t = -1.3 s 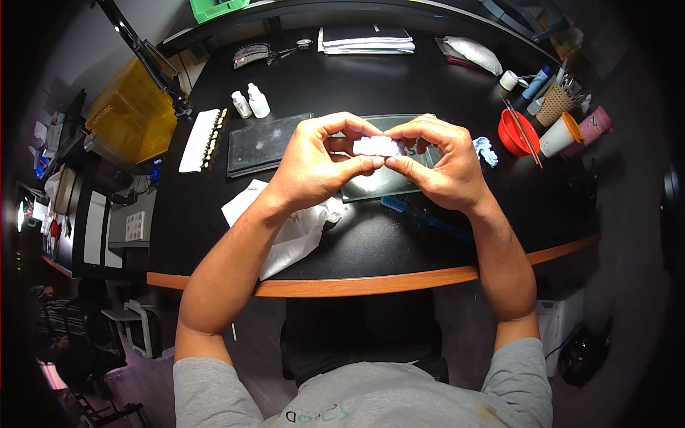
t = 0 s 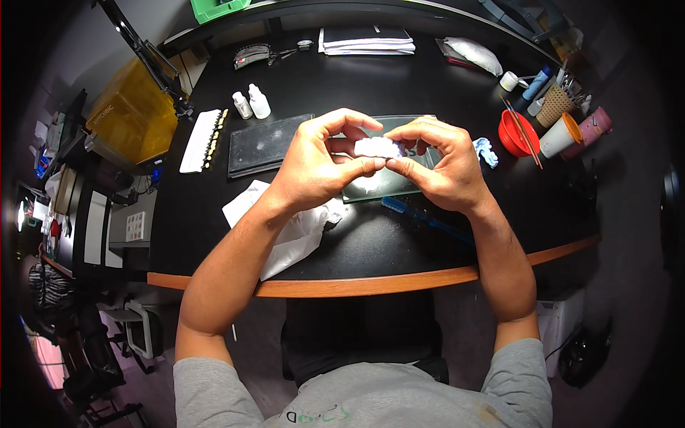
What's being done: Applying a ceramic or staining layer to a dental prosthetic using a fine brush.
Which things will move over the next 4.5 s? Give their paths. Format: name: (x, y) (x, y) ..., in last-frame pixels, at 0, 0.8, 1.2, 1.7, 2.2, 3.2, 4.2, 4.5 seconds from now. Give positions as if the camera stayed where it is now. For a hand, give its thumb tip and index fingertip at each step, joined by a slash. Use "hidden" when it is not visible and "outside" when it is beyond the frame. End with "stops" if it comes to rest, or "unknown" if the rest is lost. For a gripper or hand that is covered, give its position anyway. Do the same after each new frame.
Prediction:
left hand: (380, 163)/(377, 138) (380, 165)/(377, 139) (379, 163)/(376, 138) (380, 168)/(377, 135) (380, 177)/(376, 148) (383, 178)/(369, 142) (383, 174)/(366, 145) (380, 163)/(369, 132)

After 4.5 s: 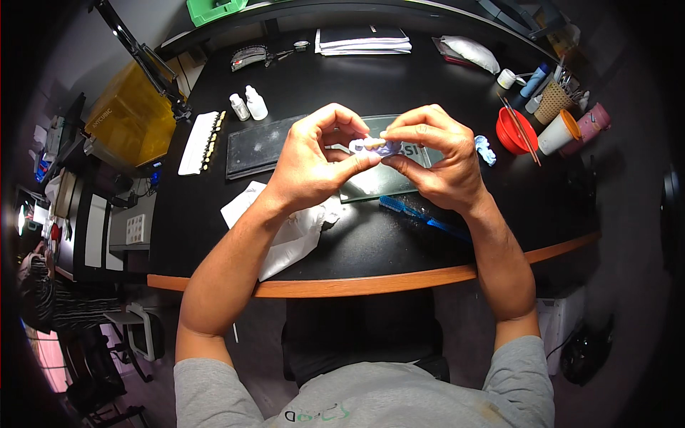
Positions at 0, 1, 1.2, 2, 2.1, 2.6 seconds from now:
left hand: (376, 162)/(364, 132) (380, 165)/(369, 115) (379, 166)/(369, 115) (379, 167)/(368, 119) (379, 166)/(369, 120) (372, 159)/(365, 125)

